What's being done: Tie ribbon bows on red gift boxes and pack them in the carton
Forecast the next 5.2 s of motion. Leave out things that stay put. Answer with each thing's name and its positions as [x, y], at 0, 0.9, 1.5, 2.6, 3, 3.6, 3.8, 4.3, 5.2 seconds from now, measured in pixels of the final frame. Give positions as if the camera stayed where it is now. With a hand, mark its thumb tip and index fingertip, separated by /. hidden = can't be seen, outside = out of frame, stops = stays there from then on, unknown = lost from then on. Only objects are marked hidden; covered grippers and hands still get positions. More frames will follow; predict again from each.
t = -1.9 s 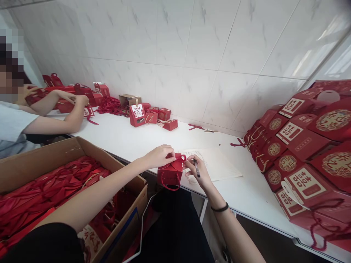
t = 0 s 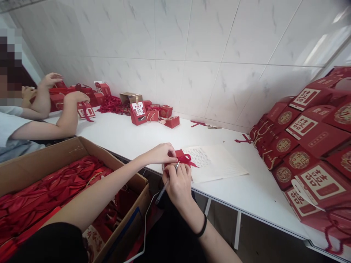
red gift box with ribbon bow: [178, 161] [178, 163] [178, 169] [180, 164] [179, 162] [180, 161] [180, 161] [180, 161] [177, 162]
clear ballpoint pen: [166, 185] [170, 190] [198, 177] [191, 168] [190, 168] [189, 169] [188, 167] [193, 167] [200, 167]
left hand: [176, 160]/[174, 161] [176, 159]/[176, 162] [177, 160]/[176, 162] [177, 158]/[177, 159] [176, 157]/[176, 160] [178, 155]/[177, 161] [178, 156]/[176, 163] [178, 158]/[181, 162] [167, 157]/[163, 162]
right hand: [169, 169]/[166, 172] [172, 173]/[170, 183] [190, 160]/[192, 157] [186, 157]/[187, 157] [183, 156]/[187, 158] [185, 157]/[185, 154] [185, 158]/[185, 159] [185, 159]/[193, 161] [187, 158]/[192, 160]

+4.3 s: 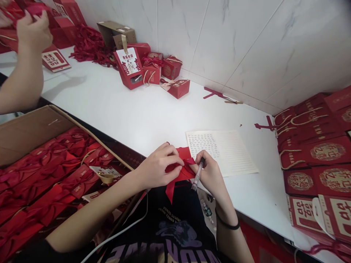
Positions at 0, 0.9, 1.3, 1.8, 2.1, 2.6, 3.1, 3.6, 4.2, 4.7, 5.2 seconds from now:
clear ballpoint pen: [198, 174] [208, 176] [213, 176] [187, 182] [186, 180] [192, 187] [187, 195] [182, 201] [211, 192] [228, 183] [203, 179]
left hand: [181, 165]/[184, 167] [167, 161]/[161, 166] [164, 165]/[165, 161] [173, 168]/[172, 171] [174, 166]/[169, 174] [171, 160]/[166, 166] [183, 164]/[180, 164] [182, 163]/[181, 165] [182, 163]/[180, 165] [182, 162]/[180, 164] [171, 157]/[163, 164]
right hand: [190, 161]/[199, 165] [193, 160]/[198, 161] [200, 158]/[202, 162] [180, 169]/[181, 167] [181, 168]/[180, 165] [184, 173]/[187, 171] [176, 190]/[164, 192] [166, 200]/[156, 206] [198, 169]/[204, 174] [217, 163]/[219, 166] [194, 160]/[199, 163]

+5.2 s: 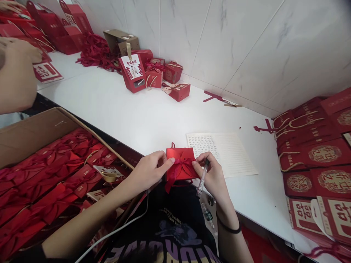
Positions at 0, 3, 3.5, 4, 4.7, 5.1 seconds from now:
red gift box with ribbon bow: [180, 164] [70, 133] hidden hidden hidden hidden
clear ballpoint pen: [203, 178] hidden [222, 174] [224, 174] [239, 161] [241, 163]
left hand: [172, 157]/[165, 164] [72, 142]/[63, 128] [75, 123]/[60, 108] [206, 132]/[209, 133] [218, 138]/[216, 142] [217, 137]/[216, 141]

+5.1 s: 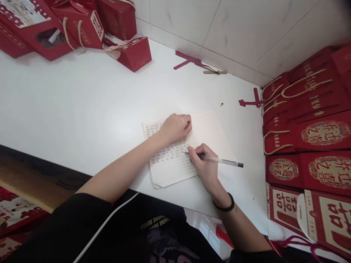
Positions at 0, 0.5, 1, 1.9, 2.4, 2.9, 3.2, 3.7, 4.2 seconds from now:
clear ballpoint pen: [215, 159] [212, 157] [212, 156] [214, 157] [212, 156] [213, 153] [233, 146] [232, 146] [224, 140]
left hand: [188, 123]/[188, 128] [188, 123]/[188, 127] [187, 124]/[188, 128] [188, 123]/[188, 128] [188, 124]/[188, 128] [189, 124]/[188, 128] [186, 121]/[188, 125] [145, 68]/[145, 72] [121, 43]/[121, 48]
right hand: [189, 147]/[197, 157] [189, 147]/[195, 160] [190, 149]/[198, 159] [190, 147]/[198, 159] [190, 149]/[199, 159] [191, 147]/[199, 159] [211, 136]/[218, 149] [213, 134]/[216, 145] [204, 133]/[209, 142]

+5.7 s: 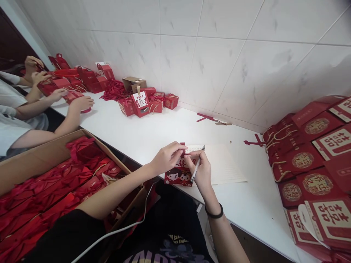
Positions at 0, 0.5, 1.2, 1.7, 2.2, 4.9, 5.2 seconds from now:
clear ballpoint pen: [197, 166] [199, 171] [202, 174] [204, 175] [205, 163] [252, 198] [239, 183]
red gift box with cartoon couple print: [179, 172] [180, 172] [182, 173] [185, 176] [192, 188] outside hidden
left hand: [181, 153]/[187, 151] [181, 164]/[192, 150] [183, 166]/[194, 154] [182, 166]/[192, 158] [181, 170]/[191, 150] unknown
right hand: [186, 155]/[190, 156] [189, 162]/[192, 162] [191, 165]/[194, 165] [192, 166]/[196, 165] [188, 167]/[198, 165] [239, 180]/[236, 177] [227, 170]/[225, 174]

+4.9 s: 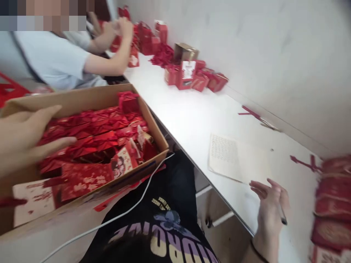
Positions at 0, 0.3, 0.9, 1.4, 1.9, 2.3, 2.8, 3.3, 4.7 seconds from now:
clear ballpoint pen: [279, 207] [267, 187] [267, 171] [265, 172] [266, 172] [267, 172] [269, 173] [287, 174] hidden
right hand: [272, 183]/[265, 181] [259, 169]/[252, 173] [249, 156]/[254, 167] [244, 160]/[251, 169] [244, 161]/[252, 169] [245, 160]/[251, 169] [246, 161]/[253, 170] [275, 159]/[277, 173] unknown

